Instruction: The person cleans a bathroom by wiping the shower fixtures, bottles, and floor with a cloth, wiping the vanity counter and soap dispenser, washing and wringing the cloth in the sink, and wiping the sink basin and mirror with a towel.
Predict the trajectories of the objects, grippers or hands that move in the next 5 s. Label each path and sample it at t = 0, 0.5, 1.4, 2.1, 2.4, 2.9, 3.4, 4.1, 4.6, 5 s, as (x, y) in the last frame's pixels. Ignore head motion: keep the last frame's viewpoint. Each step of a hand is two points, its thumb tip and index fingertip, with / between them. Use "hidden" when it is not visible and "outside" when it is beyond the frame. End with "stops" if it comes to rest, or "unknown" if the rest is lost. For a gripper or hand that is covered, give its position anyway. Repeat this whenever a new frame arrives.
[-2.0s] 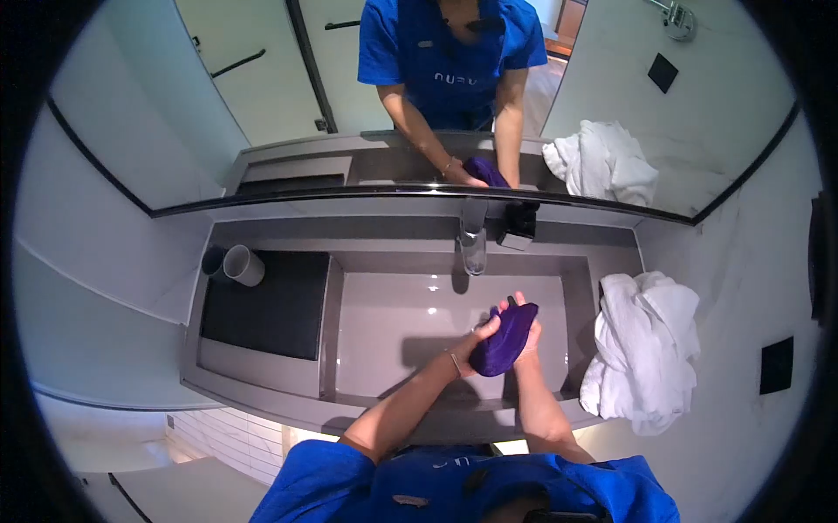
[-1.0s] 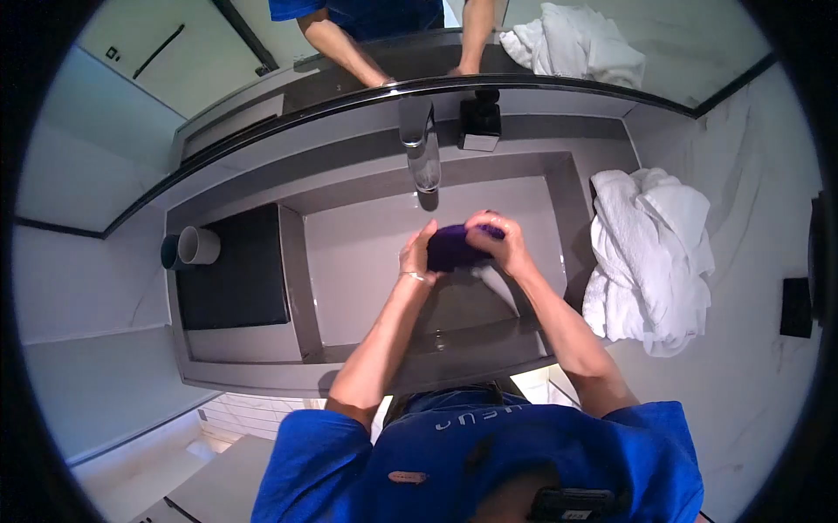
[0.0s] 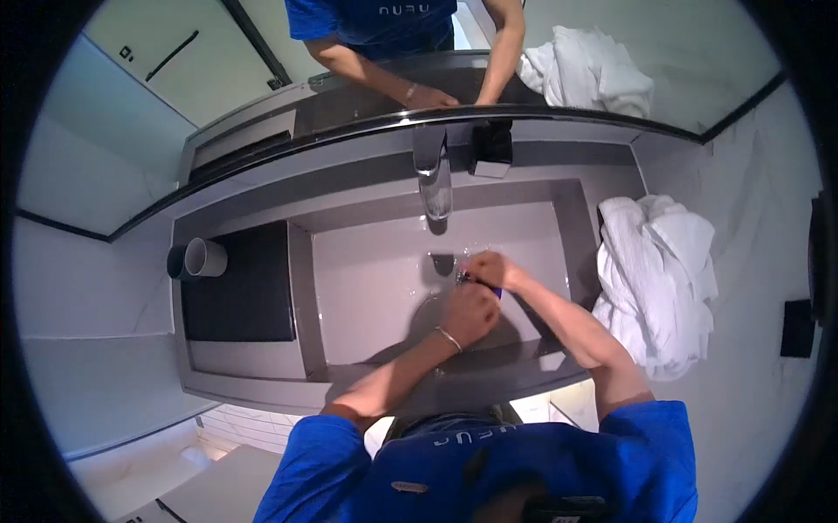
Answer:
purple cloth: (487, 286) (439, 330) (438, 346) (440, 298) (472, 291) (480, 290) (480, 289) (471, 266) (463, 275) (454, 290)
left hand: (494, 315)/(489, 304) (398, 284)/(428, 275) (344, 361)/(347, 337) (343, 251)/(350, 245) (409, 248)/(415, 239) (442, 237)/(437, 218) (460, 231)/(468, 211) (473, 297)/(464, 262) (412, 275)/(405, 267) (418, 279)/(453, 292)
right hand: (470, 274)/(474, 277) (454, 341)/(452, 285) (558, 320)/(548, 307) (554, 302)/(556, 294) (539, 223)/(539, 222) (516, 231)/(523, 208) (497, 234)/(487, 212) (488, 300)/(491, 267) (479, 314)/(475, 283) (483, 327)/(471, 315)

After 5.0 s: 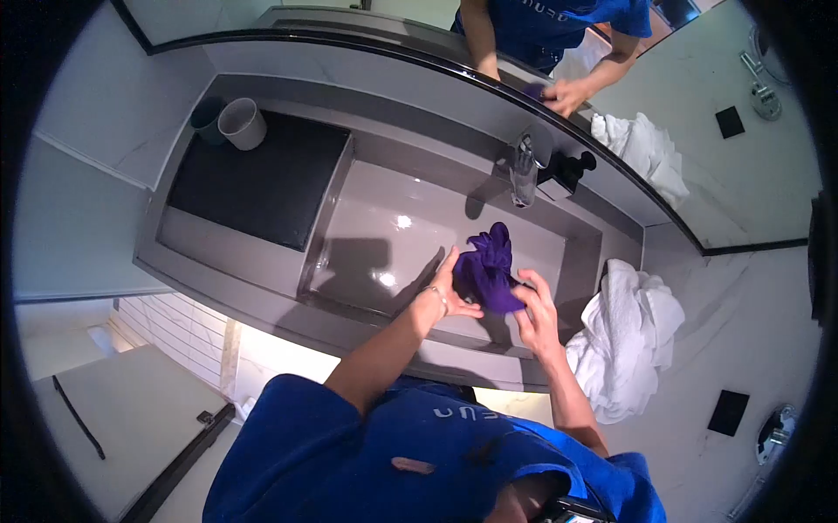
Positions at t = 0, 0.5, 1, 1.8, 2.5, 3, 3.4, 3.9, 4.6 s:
purple cloth: (487, 271) (541, 282) (505, 265) (499, 260) (511, 280) (431, 334) (384, 326) (302, 293) (308, 281)
white towel: (639, 333) (639, 333) (639, 333) (639, 333) (639, 333) (703, 361) (632, 309) (537, 242) (387, 239)
left hand: (452, 247)/(471, 273) (539, 274)/(548, 280) (493, 294)/(500, 247) (503, 305)/(513, 301) (502, 314)/(504, 319) (440, 315)/(441, 295) (385, 310)/(383, 295) (269, 270)/(264, 271) (295, 236)/(291, 233)
right hand: (510, 311)/(508, 296) (567, 263)/(558, 242) (509, 255)/(507, 236) (488, 245)/(482, 254) (532, 272)/(538, 267) (745, 396)/(747, 379) (709, 336)/(703, 315) (524, 199)/(541, 208) (380, 269)/(368, 244)

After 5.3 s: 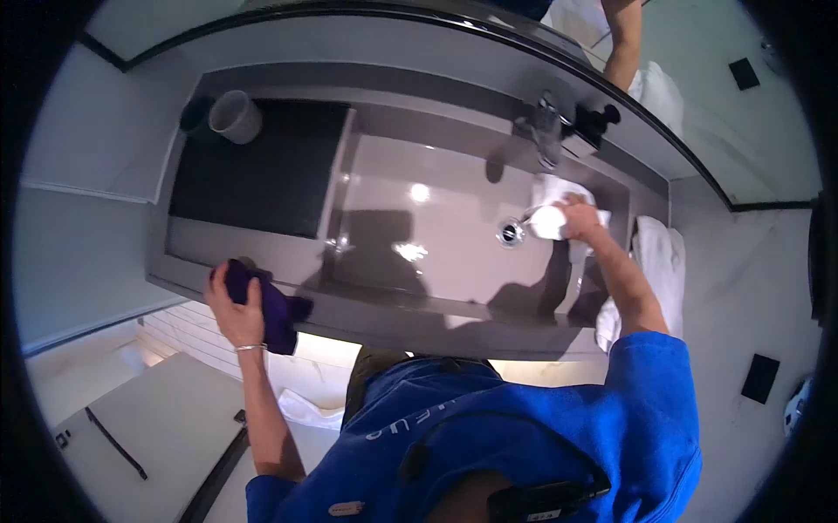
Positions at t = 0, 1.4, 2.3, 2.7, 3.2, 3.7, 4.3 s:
purple cloth: (268, 307) (267, 301) (291, 308) (380, 242) (404, 98) (524, 123) (561, 169)
white towel: (563, 213) (458, 255) (517, 275) (534, 285) (573, 209) (530, 202) (531, 229)
left hand: (252, 281)/(225, 263) (247, 276)/(225, 265) (274, 282)/(264, 254) (377, 286)/(389, 244) (407, 119)/(372, 73) (540, 89)/(530, 67) (554, 206)/(571, 199)
right hand: (562, 229)/(552, 204) (453, 290)/(444, 263) (541, 290)/(533, 265) (535, 309)/(537, 296) (584, 214)/(593, 202) (565, 195)/(556, 180) (557, 229)/(556, 207)

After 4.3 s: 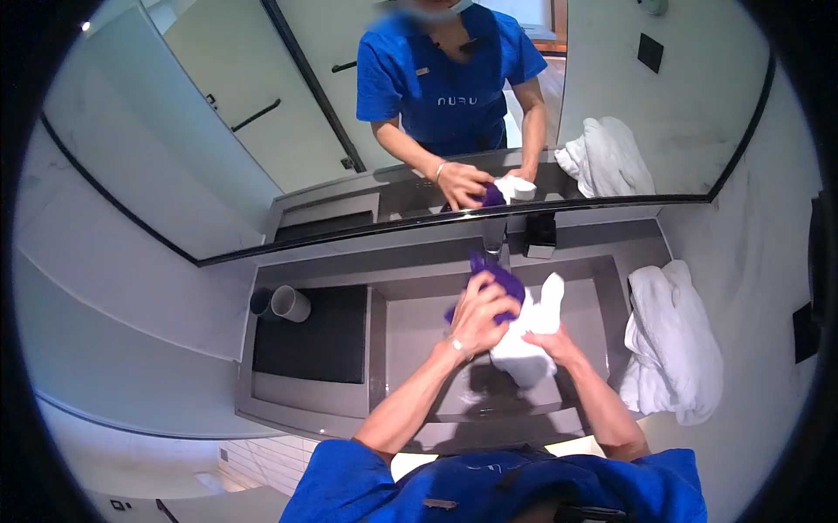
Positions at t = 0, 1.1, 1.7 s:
purple cloth: (492, 288) (367, 406) (353, 441)
white towel: (528, 335) (250, 256) (660, 227)
left hand: (499, 317)/(508, 307) (370, 414)/(358, 395) (330, 434)/(324, 390)
right hand: (527, 329)/(527, 312) (245, 279)/(230, 277) (667, 246)/(663, 227)

